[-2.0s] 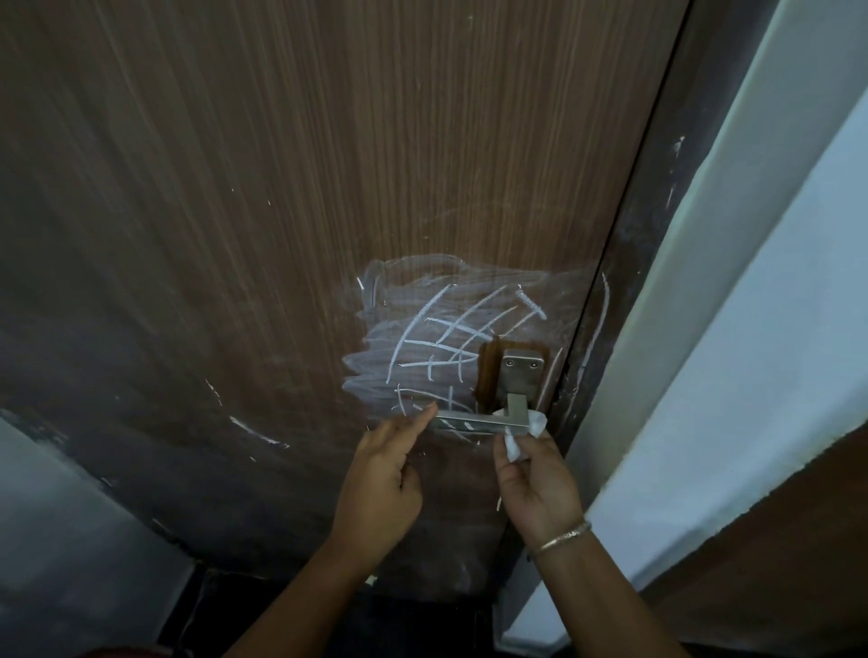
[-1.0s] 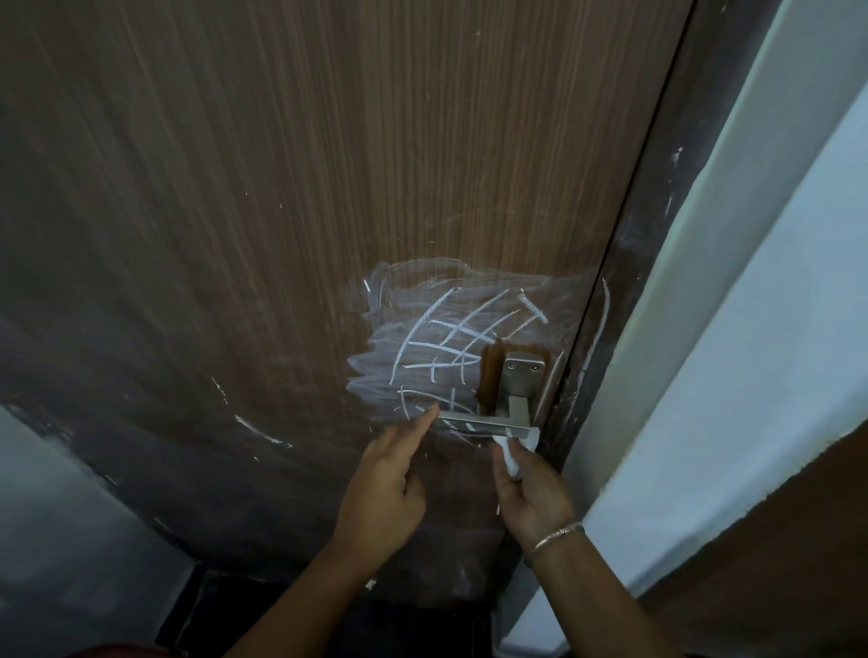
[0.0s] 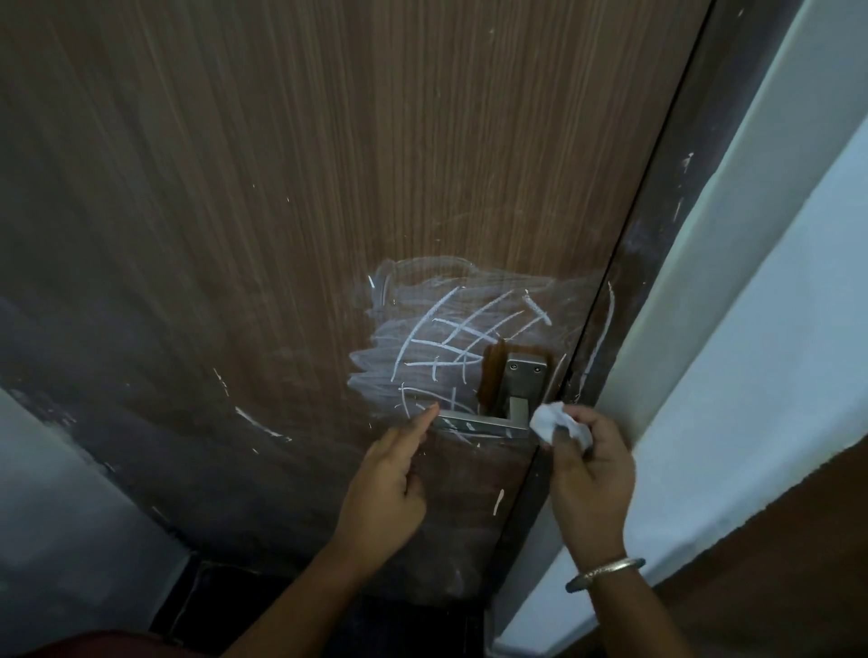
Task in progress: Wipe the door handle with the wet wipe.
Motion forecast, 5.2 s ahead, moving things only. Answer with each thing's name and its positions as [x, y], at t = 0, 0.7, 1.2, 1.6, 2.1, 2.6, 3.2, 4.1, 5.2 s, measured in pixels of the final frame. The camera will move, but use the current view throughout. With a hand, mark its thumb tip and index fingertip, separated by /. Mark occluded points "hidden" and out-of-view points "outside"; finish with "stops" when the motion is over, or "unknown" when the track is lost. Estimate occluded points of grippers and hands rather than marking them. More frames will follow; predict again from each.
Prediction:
white wet wipe: [557, 423] [482, 409] [486, 406] [501, 410] [488, 483] [413, 442] [423, 438] [447, 448] [479, 448]
left hand: [410, 479]/[438, 403] [410, 477]/[437, 399] [407, 480]/[437, 401] [408, 479]/[436, 401] [412, 469]/[437, 405] [412, 464]/[436, 407] [422, 469]/[440, 406] [413, 462]/[438, 406] [422, 459]/[443, 407]
right hand: [557, 426]/[555, 411] [493, 408]/[479, 406] [504, 408]/[490, 406] [514, 410]/[502, 412] [496, 487]/[489, 464] [425, 443]/[425, 438] [428, 441]/[433, 436] [456, 448]/[457, 442] [493, 448]/[490, 443]

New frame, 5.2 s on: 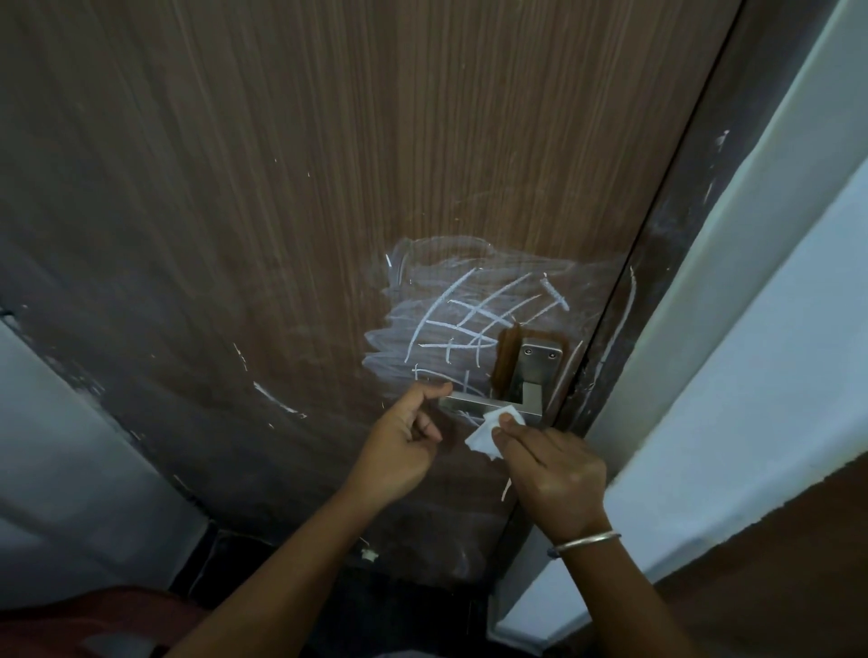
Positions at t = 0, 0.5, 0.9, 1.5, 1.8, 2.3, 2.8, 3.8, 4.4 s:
white wet wipe: [490, 431] [524, 439] [560, 415] [499, 380] [496, 395] [521, 386] [517, 389] stops
left hand: [433, 439]/[455, 388] [433, 437]/[454, 389] [432, 438]/[456, 388] [441, 423]/[450, 387] [452, 419]/[459, 390] [532, 395]/[532, 366] [525, 410]/[527, 388] [520, 386]/[523, 380] [524, 392]/[514, 385]
right hand: [504, 432]/[501, 427] [536, 439]/[536, 430] [559, 421]/[555, 402] [528, 407]/[512, 384] [503, 390]/[486, 375] [517, 396]/[512, 370] [520, 419]/[543, 398] [534, 425]/[536, 411] [531, 425]/[536, 410]

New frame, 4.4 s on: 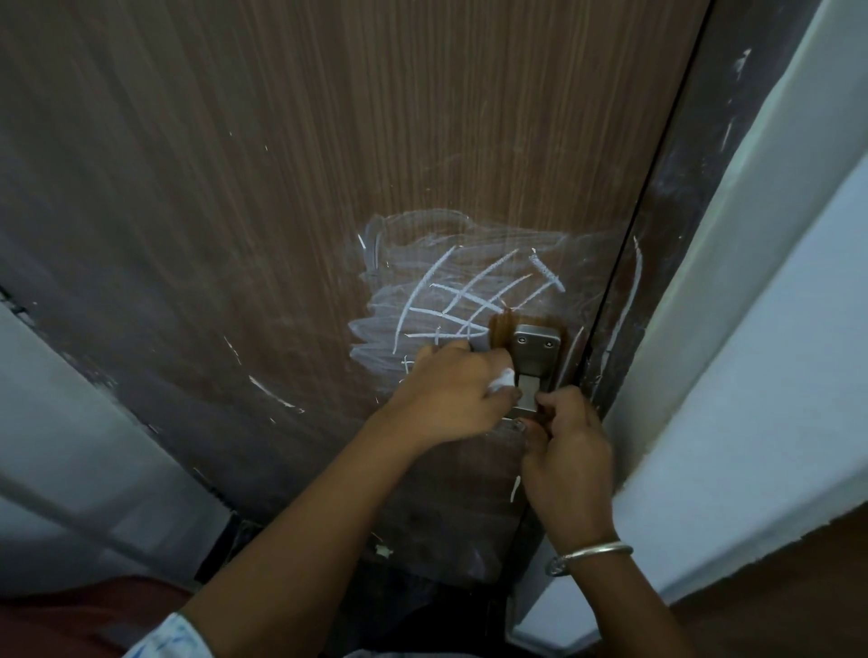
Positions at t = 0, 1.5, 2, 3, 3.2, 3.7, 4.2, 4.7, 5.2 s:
white wet wipe: [503, 380] [456, 378] [457, 380] [484, 383] [446, 374] [449, 375] [452, 376] [456, 378] [448, 368]
left hand: [518, 385]/[507, 377] [436, 381]/[456, 386] [458, 377]/[454, 391] [475, 390]/[490, 390] [440, 378]/[453, 388] [499, 396]/[515, 382] [444, 384]/[459, 380] [435, 385]/[451, 366] [438, 361]/[449, 356]
right hand: [529, 422]/[534, 406] [518, 418]/[524, 411] [518, 418]/[524, 408] [519, 422]/[524, 407] [517, 422]/[523, 407] [524, 424]/[523, 407] [522, 431]/[524, 404] [513, 440]/[528, 384] [512, 436]/[531, 397]

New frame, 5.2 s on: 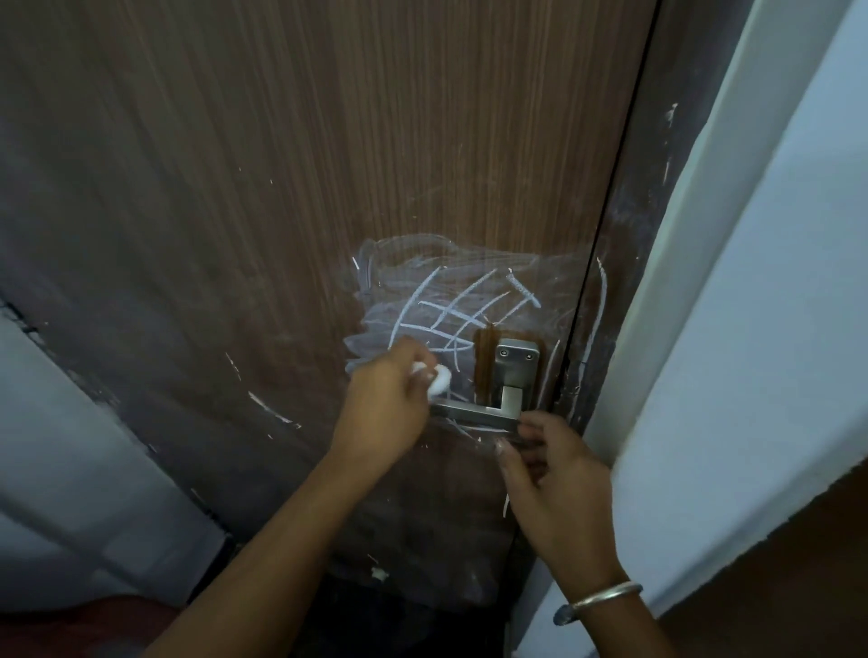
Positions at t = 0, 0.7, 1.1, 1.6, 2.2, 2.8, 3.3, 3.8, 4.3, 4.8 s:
white wet wipe: [435, 379] [511, 348] [497, 346] [532, 382] [531, 329] [560, 328] [564, 326] [595, 286] [601, 248] [568, 391]
left hand: [427, 373]/[436, 368] [443, 411]/[444, 402] [433, 412]/[432, 404] [441, 401]/[439, 401] stops
right hand: [496, 443]/[513, 407] [528, 355]/[533, 344] [516, 351]/[519, 339] [537, 380]/[543, 371] [526, 338]/[519, 334] [557, 347]/[559, 331] [551, 339]/[561, 321] [567, 360]/[615, 282] [557, 301]/[626, 246] [538, 430]/[574, 387]

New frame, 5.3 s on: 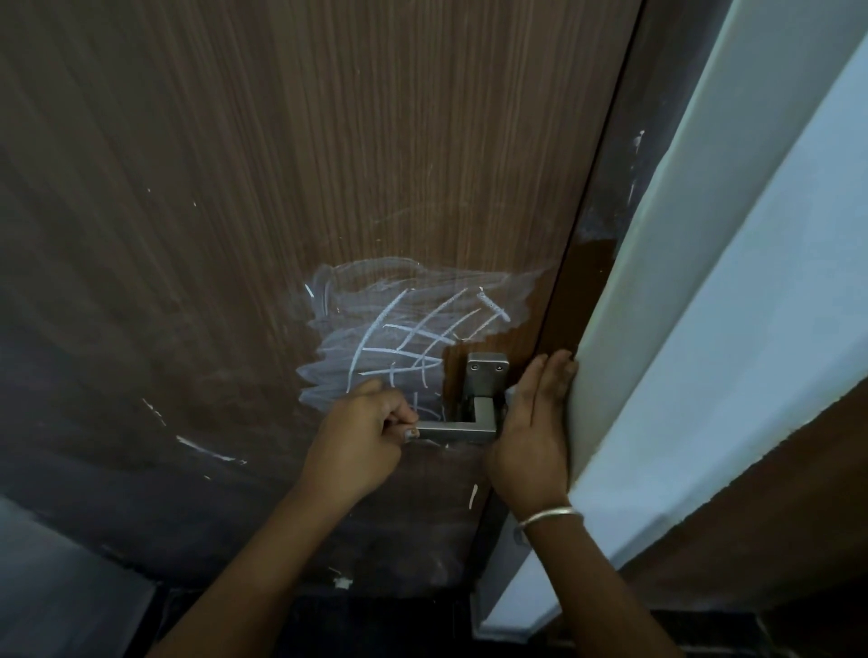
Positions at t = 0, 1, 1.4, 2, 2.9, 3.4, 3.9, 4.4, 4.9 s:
white wet wipe: [511, 393] [511, 386] [498, 440] [531, 415] [523, 408] [534, 434] [467, 445] [448, 443] [474, 447]
right hand: [514, 422]/[542, 362] [517, 385]/[514, 372] [493, 442]/[492, 428] [485, 467]/[525, 417] [512, 438]/[528, 420] [462, 487]/[517, 440] [418, 506]/[460, 440] [409, 511]/[436, 439] [402, 503]/[466, 442]

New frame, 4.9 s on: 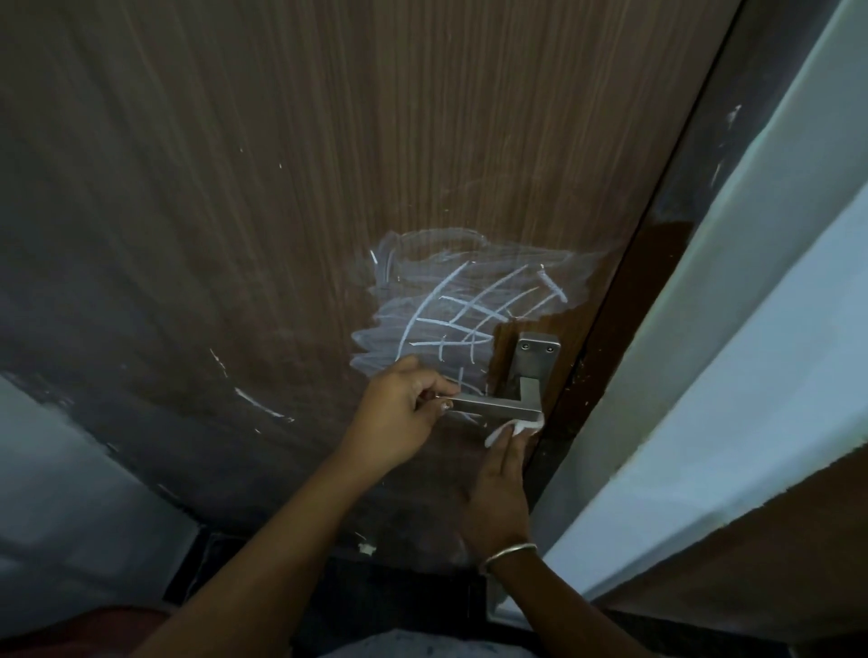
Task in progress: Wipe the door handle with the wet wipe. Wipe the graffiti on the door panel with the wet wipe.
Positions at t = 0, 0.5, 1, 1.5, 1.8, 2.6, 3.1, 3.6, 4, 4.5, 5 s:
white wet wipe: [513, 429] [468, 435] [592, 300] [603, 247] [628, 197] [450, 231] [375, 228] [358, 260] [366, 272] [480, 273] [578, 283]
left hand: [447, 400]/[458, 384] [431, 406]/[448, 384] [421, 374]/[439, 352] [396, 363]/[413, 333] [403, 362]/[415, 326] [390, 357]/[400, 319] [350, 352]/[355, 314] [354, 348]/[355, 287] [366, 350]/[356, 279] [391, 344]/[397, 280] [414, 347]/[418, 281]
right hand: [438, 474]/[505, 423] [453, 484]/[466, 447] [619, 317]/[618, 294] [635, 263]/[626, 249] [502, 257]/[627, 205] [393, 318]/[454, 234] [367, 308]/[384, 228] [368, 332]/[362, 257] [372, 359]/[362, 276] [422, 351]/[479, 280] [475, 343]/[560, 297]

